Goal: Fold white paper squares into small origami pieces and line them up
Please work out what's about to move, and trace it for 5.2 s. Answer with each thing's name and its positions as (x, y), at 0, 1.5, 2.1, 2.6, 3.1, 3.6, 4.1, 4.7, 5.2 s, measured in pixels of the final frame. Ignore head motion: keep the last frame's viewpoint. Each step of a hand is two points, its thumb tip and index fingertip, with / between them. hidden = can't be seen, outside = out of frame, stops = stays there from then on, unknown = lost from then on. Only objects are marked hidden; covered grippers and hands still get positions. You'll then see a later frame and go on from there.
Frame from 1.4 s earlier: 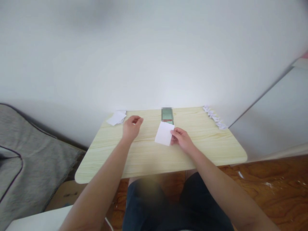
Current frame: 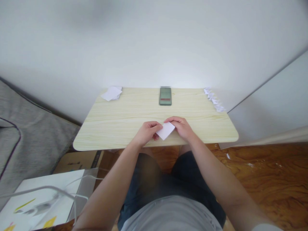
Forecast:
white paper square: (166, 131) (165, 104) (170, 40) (165, 49) (167, 49) (166, 47) (165, 46) (165, 47) (163, 55)
left hand: (162, 127)/(162, 130) (161, 103)/(162, 103) (164, 37)/(166, 41) (159, 49)/(160, 51) (161, 50)/(162, 53) (159, 50)/(160, 51) (160, 49)/(160, 51) (162, 52)/(162, 55) (160, 52)/(160, 55)
right hand: (170, 123)/(165, 123) (172, 100)/(171, 102) (179, 37)/(178, 38) (172, 47)/(172, 43) (173, 48)/(172, 47) (174, 47)/(174, 42) (175, 44)/(176, 42) (174, 47)/(176, 42) (171, 53)/(173, 46)

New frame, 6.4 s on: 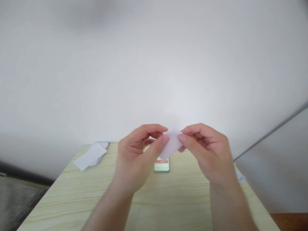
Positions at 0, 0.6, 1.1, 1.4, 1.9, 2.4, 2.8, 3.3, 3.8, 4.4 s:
white paper square: (172, 142) (176, 129) (177, 136) (177, 134) (177, 136) (177, 138) (178, 139) (173, 143) (174, 142) (179, 136)
left hand: (169, 137)/(166, 132) (167, 134)/(167, 132) (171, 141)/(174, 136) (172, 140)/(173, 135) (171, 140)/(173, 135) (169, 143)/(175, 139) (168, 139)/(171, 141) (167, 135)/(167, 138) (169, 135)/(167, 145) (174, 142)/(167, 155)
right hand: (182, 137)/(183, 136) (188, 133)/(191, 128) (183, 131)/(180, 126) (184, 130)/(182, 123) (187, 130)/(185, 124) (182, 131)/(179, 128) (184, 131)/(181, 131) (183, 134)/(181, 133) (180, 133)/(181, 138) (184, 129)/(186, 135)

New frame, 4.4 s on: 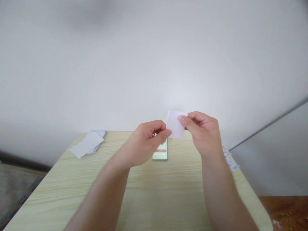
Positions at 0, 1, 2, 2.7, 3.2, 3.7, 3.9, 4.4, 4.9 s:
white paper square: (176, 124) (171, 119) (169, 129) (169, 118) (166, 121) (168, 128) stops
left hand: (170, 130)/(164, 141) (167, 124)/(167, 124) (157, 124)/(163, 125) (166, 126)/(166, 119) (161, 124)/(162, 127) (162, 126)/(163, 128) (162, 125)/(163, 129) (164, 125)/(165, 125) (164, 122)/(163, 126)
right hand: (181, 117)/(182, 123) (175, 122)/(175, 126) (179, 125)/(172, 124) (176, 121)/(177, 113) (172, 121)/(173, 117) (174, 121)/(173, 120) (174, 122)/(173, 122) (174, 123)/(174, 124) (171, 124)/(170, 129)

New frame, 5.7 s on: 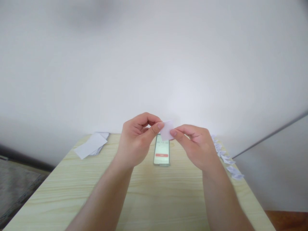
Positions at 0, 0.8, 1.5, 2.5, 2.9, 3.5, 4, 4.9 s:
white paper square: (167, 130) (165, 128) (172, 131) (168, 130) (170, 143) (167, 218) (164, 218) (159, 219)
left hand: (164, 124)/(162, 126) (162, 123)/(160, 125) (166, 131)/(164, 137) (162, 129)/(160, 129) (163, 139)/(161, 134) (156, 216)/(159, 212) (153, 220)/(157, 215) outside
right hand: (173, 130)/(168, 136) (172, 133)/(169, 138) (182, 127)/(180, 135) (186, 128)/(185, 124) (182, 149)/(175, 152) (180, 228)/outside outside (168, 221)/(167, 224)

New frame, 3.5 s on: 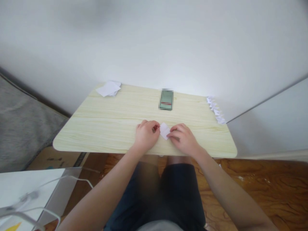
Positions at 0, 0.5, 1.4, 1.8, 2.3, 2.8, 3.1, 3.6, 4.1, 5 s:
left hand: (158, 129)/(160, 128) (156, 131)/(159, 130) (153, 137)/(159, 139) (152, 140)/(161, 139) (151, 141)/(162, 140) (152, 141)/(161, 140) stops
right hand: (172, 137)/(168, 138) (170, 138)/(165, 136) (165, 133)/(165, 134) (166, 133)/(165, 134) (167, 133)/(167, 135) (166, 134)/(167, 135) (166, 134)/(167, 135) (166, 135)/(167, 135) stops

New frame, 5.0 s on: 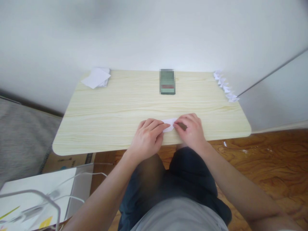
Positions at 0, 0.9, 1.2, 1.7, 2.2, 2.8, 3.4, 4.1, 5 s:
white paper square: (169, 124) (169, 123) (169, 123) (169, 123) (169, 123) (166, 123) (165, 123) (166, 123) (167, 91)
left hand: (161, 133)/(170, 127) (165, 125)/(166, 126) (164, 126)/(165, 127) (164, 126)/(164, 127) (164, 126)/(164, 126) (159, 127)/(161, 124) (159, 127)/(161, 124) (157, 127)/(160, 124) (163, 90)/(161, 89)
right hand: (175, 124)/(175, 124) (173, 128)/(171, 128) (170, 129)/(171, 128) (170, 129)/(171, 129) (170, 129)/(170, 127) (170, 128)/(166, 125) (170, 128)/(167, 126) (167, 127)/(168, 119) (167, 91)/(166, 85)

